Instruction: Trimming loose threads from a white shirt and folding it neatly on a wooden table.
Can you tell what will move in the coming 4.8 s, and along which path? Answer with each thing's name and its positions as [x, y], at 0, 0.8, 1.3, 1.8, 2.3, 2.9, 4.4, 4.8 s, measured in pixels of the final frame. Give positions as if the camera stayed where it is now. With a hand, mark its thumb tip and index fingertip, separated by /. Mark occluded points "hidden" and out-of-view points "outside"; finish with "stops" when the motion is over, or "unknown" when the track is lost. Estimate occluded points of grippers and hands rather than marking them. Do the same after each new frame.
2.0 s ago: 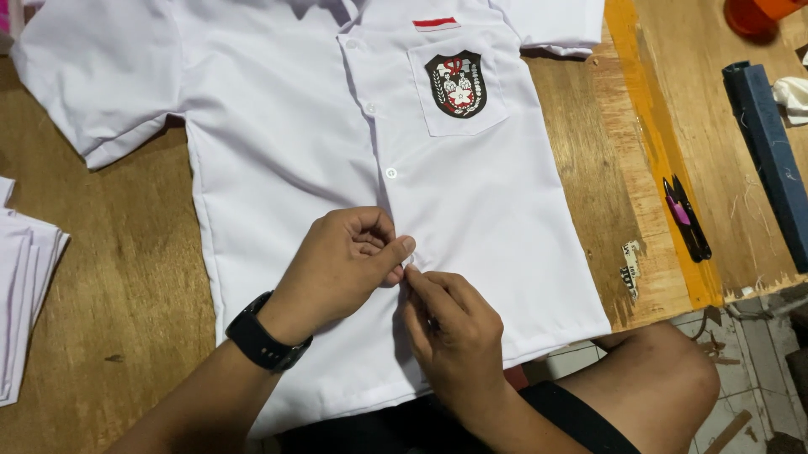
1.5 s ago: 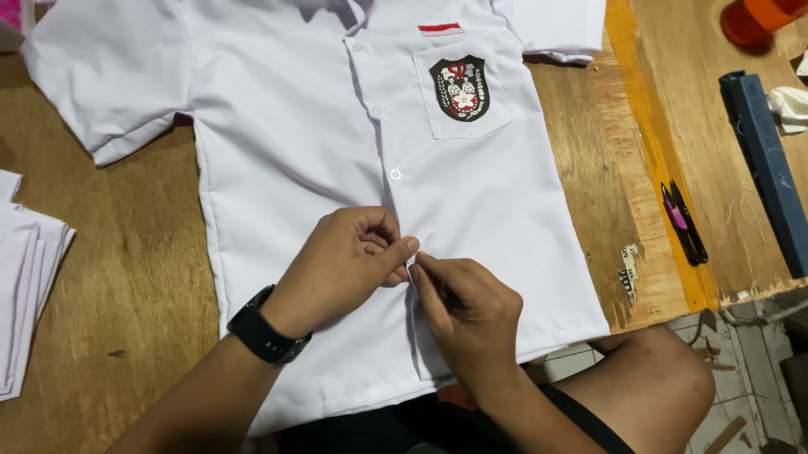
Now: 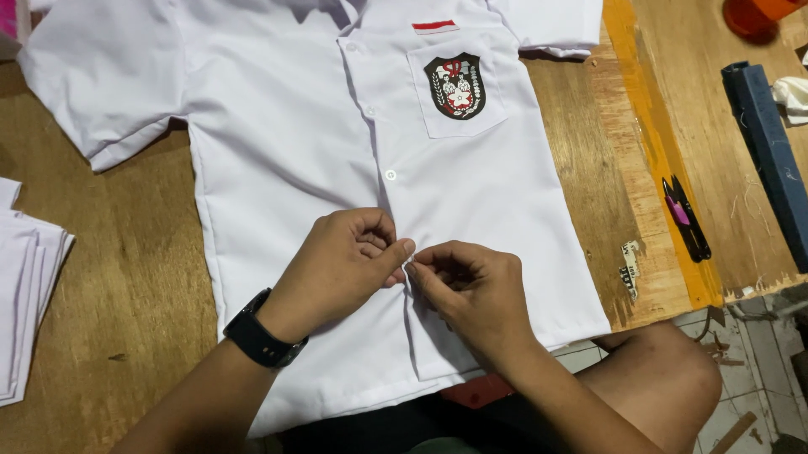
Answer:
white short-sleeved school shirt: [379, 192] [379, 191] [382, 181] [388, 183] [375, 177] [394, 149] [366, 154] [369, 161]
pink and black thread snips with pen: [684, 218] [684, 218] [684, 218] [684, 218] [684, 218] [683, 201] [760, 211] [760, 211]
left hand: [412, 245]/[402, 258] [401, 243]/[387, 218] [405, 241]/[389, 217] [401, 255]/[392, 218] [251, 315]/[196, 322] [487, 377]/[436, 295] [397, 70]/outside outside
right hand: [410, 267]/[416, 264] [402, 271]/[412, 265] [417, 256]/[415, 268] [423, 262]/[419, 279] [557, 247]/[590, 242] [674, 213]/[706, 200] [376, 35]/outside outside

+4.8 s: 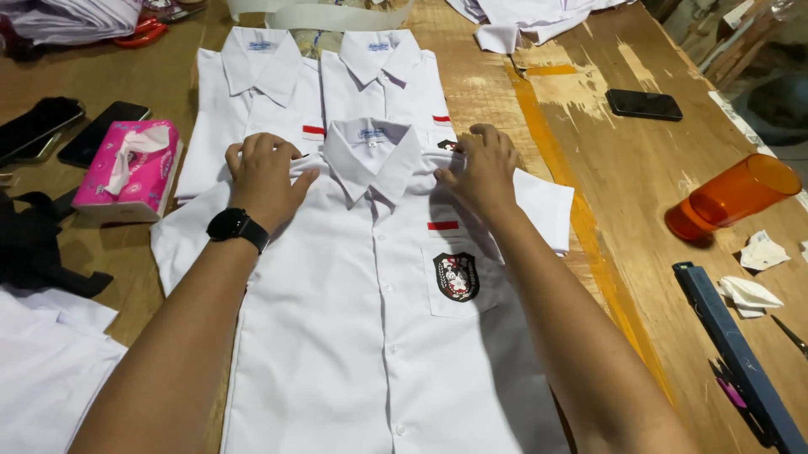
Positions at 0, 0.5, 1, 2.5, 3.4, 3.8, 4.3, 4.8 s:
white short-sleeved school shirt: [385, 315] [396, 355] [390, 437] [427, 439] [413, 398] [399, 375] [410, 434] [407, 400]
left hand: [312, 174]/[295, 161] [285, 299]/[272, 308] outside/[214, 429] [388, 325]/[381, 283] [286, 229]/[317, 180] outside outside outside/[339, 422]
right hand: [442, 176]/[458, 153] [542, 312]/[513, 284] outside/[568, 417] [573, 448]/[582, 433] [544, 276]/[567, 220] outside outside outside

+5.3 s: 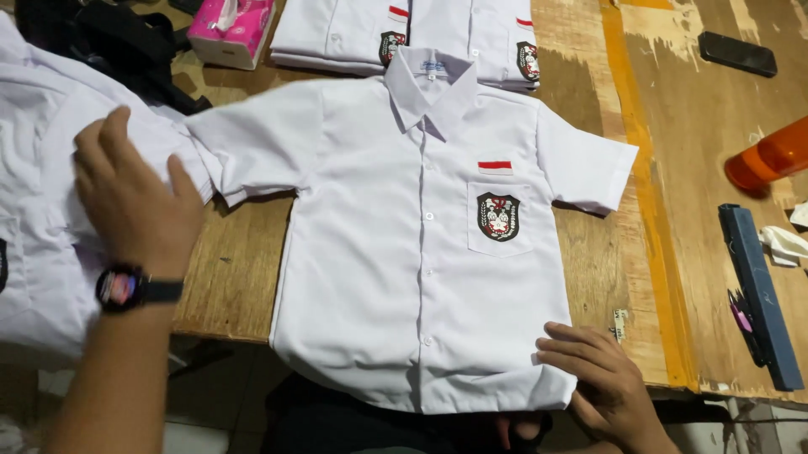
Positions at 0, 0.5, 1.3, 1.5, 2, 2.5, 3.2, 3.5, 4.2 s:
white short-sleeved school shirt: [423, 240] [430, 239] [436, 178] [435, 181] [439, 179] [518, 270] [494, 368] [468, 251] [461, 246]
left hand: [171, 157]/[125, 112] [280, 334]/[330, 353] [315, 141]/[307, 150] [340, 177]/[314, 133] [331, 229]/[349, 211] [367, 236]/[412, 205] [244, 363]/[291, 345] [368, 107]/[373, 92] [419, 151]/[427, 104]
right hand: [577, 377]/[536, 358] [568, 385]/[539, 361] [582, 189]/[588, 201] [555, 201]/[594, 167] [418, 218]/[410, 218] [617, 364]/[582, 331] outside/[644, 452] [621, 164]/[615, 170] [541, 311]/[556, 301]

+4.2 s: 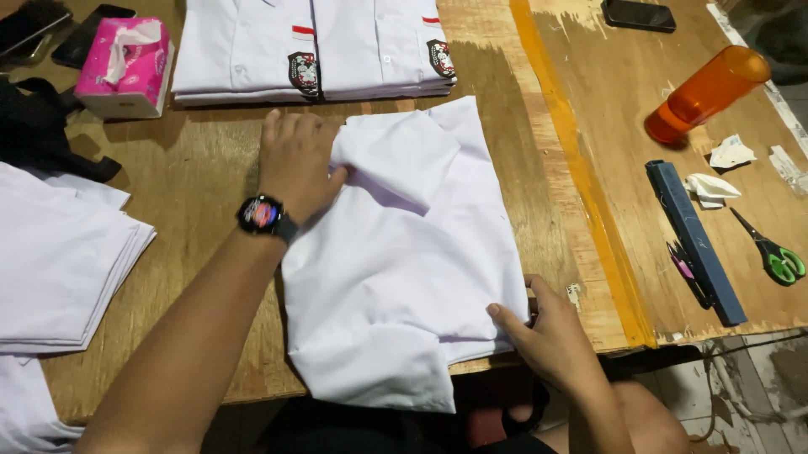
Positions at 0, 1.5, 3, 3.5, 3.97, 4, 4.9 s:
white short-sleeved school shirt: [404, 259] [392, 256] [426, 256] [423, 276] [397, 288] [397, 285] [413, 266]
left hand: [344, 170]/[340, 122] [302, 302]/[280, 320] [249, 320]/[256, 287] [302, 218]/[244, 200] [210, 221]/[190, 202] [224, 222]/[198, 192] [304, 137]/[315, 140]
right hand: [493, 307]/[507, 292] [523, 353]/[535, 319] [587, 310]/[577, 287] [583, 262]/[605, 286] [601, 268]/[630, 257] [600, 260]/[634, 240] [455, 163]/[434, 167]

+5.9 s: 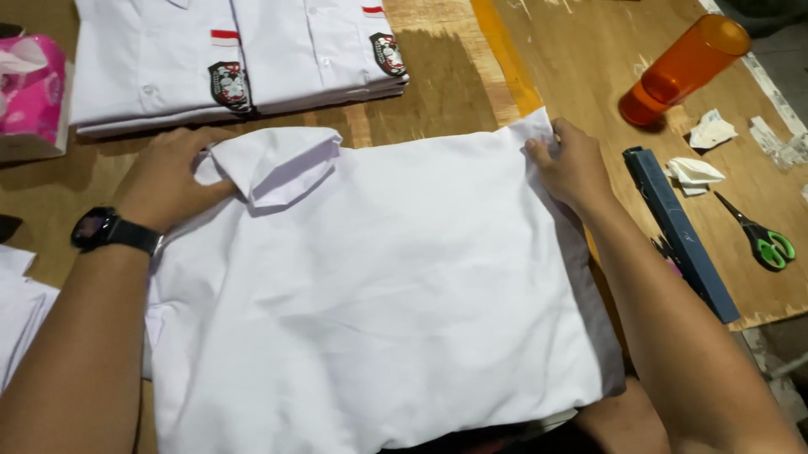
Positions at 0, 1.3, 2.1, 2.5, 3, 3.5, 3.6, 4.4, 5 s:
white short-sleeved school shirt: [372, 290] [364, 246] [368, 256] [339, 273] [344, 278] [337, 287] [342, 297] [347, 287] [339, 284]
left hand: [237, 183]/[233, 137] [89, 163]/[84, 198] [102, 257]/[139, 263] [32, 238]/[58, 311] [97, 299]/[46, 314] [152, 428]/[57, 419] [179, 435]/[110, 413] [304, 351]/[254, 236] [310, 245]/[252, 181]
right hand: [532, 140]/[553, 154] [558, 155]/[576, 170] [554, 203]/[568, 219] [553, 202]/[566, 225] [566, 231]/[586, 279] [590, 364]/[597, 360] [592, 371]/[600, 367] [439, 287]/[452, 229] [455, 150]/[488, 121]

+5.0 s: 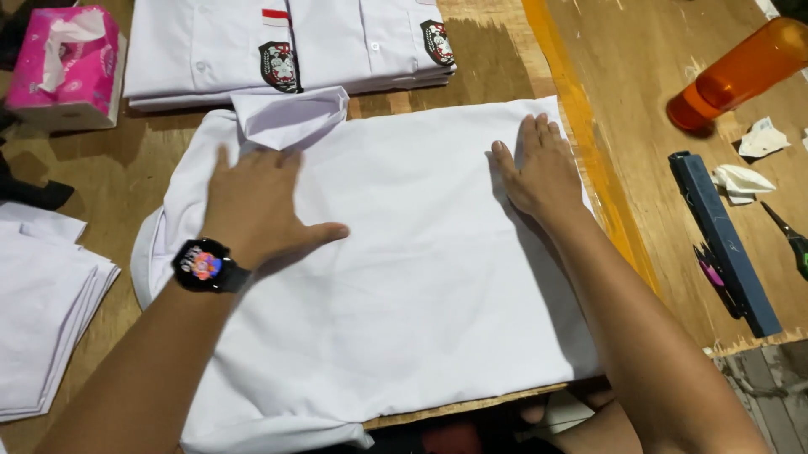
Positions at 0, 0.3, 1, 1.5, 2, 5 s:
white short-sleeved school shirt: [372, 271] [373, 263] [378, 265] [392, 255] [390, 255] [334, 253]
left hand: [348, 231]/[294, 164] [347, 118]/[336, 77] [363, 137]/[365, 102] [355, 112]/[333, 116] [224, 76]/[175, 99] unknown
right hand: [497, 144]/[530, 116] [462, 160]/[479, 120] [463, 163]/[480, 121] [542, 114]/[554, 109] [558, 99]/[592, 57] [580, 199]/[588, 211]

